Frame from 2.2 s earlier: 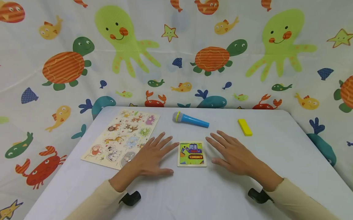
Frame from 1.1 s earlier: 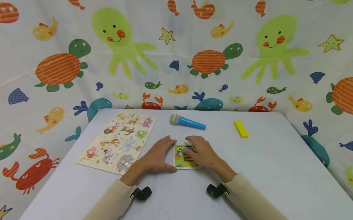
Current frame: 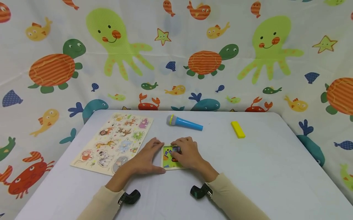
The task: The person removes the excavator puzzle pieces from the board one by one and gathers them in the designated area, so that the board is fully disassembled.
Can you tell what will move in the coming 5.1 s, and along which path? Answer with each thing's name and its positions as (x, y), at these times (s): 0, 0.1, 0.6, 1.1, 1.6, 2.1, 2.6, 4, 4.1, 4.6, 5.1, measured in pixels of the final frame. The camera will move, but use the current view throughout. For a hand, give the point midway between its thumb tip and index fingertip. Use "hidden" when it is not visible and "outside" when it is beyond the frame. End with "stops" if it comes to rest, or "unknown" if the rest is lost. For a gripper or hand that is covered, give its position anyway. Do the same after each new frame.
green corner puzzle piece with excavator arm: (168, 149) (168, 149) (168, 149) (168, 149) (168, 149) (168, 149) (169, 148) (170, 148) (170, 148) (180, 144) (194, 137)
right hand: (168, 149) (167, 149) (164, 151) (163, 151) (164, 151) (164, 150) (164, 150) (167, 147) (168, 147) (179, 141) (193, 134)

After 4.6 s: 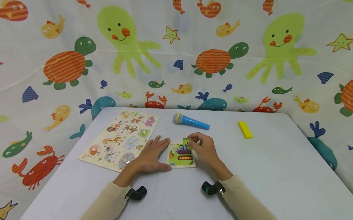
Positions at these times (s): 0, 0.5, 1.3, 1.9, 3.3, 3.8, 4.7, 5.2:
green corner puzzle piece with excavator arm: (187, 142) (201, 136) (204, 137) (204, 138) (203, 138) (203, 138) hidden hidden
right hand: (185, 140) (199, 133) (204, 135) (203, 135) (202, 136) (202, 134) (192, 130) (183, 137)

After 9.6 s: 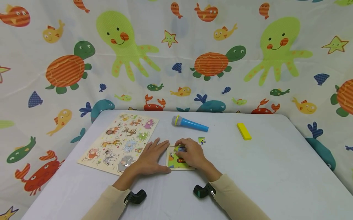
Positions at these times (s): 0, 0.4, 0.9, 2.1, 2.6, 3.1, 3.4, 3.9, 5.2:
puzzle piece with purple excavator cab: (181, 149) (181, 148) (181, 149) (184, 145) (190, 139) (197, 137) (202, 135) (211, 134) (215, 138)
right hand: (172, 150) (172, 150) (173, 150) (177, 145) (184, 139) (191, 138) (196, 136) (204, 134) (210, 139)

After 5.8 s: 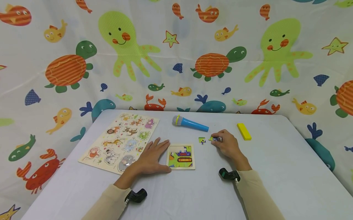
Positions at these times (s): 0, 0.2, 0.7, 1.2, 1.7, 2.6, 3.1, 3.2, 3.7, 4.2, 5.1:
right hand: (209, 140) (209, 140) (209, 140) (210, 140) (211, 139) (211, 132) (204, 131) (202, 132) (193, 137) (187, 147) (184, 151)

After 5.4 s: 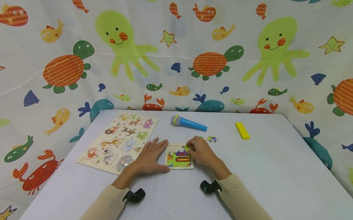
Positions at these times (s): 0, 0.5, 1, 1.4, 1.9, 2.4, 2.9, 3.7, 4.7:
green corner puzzle piece with purple edge: (187, 149) (187, 148) (187, 148) (187, 147) (186, 147) (189, 144) (196, 140) (216, 134) (225, 137)
right hand: (183, 150) (183, 149) (183, 149) (183, 149) (184, 147) (186, 144) (195, 138) (214, 132) (224, 133)

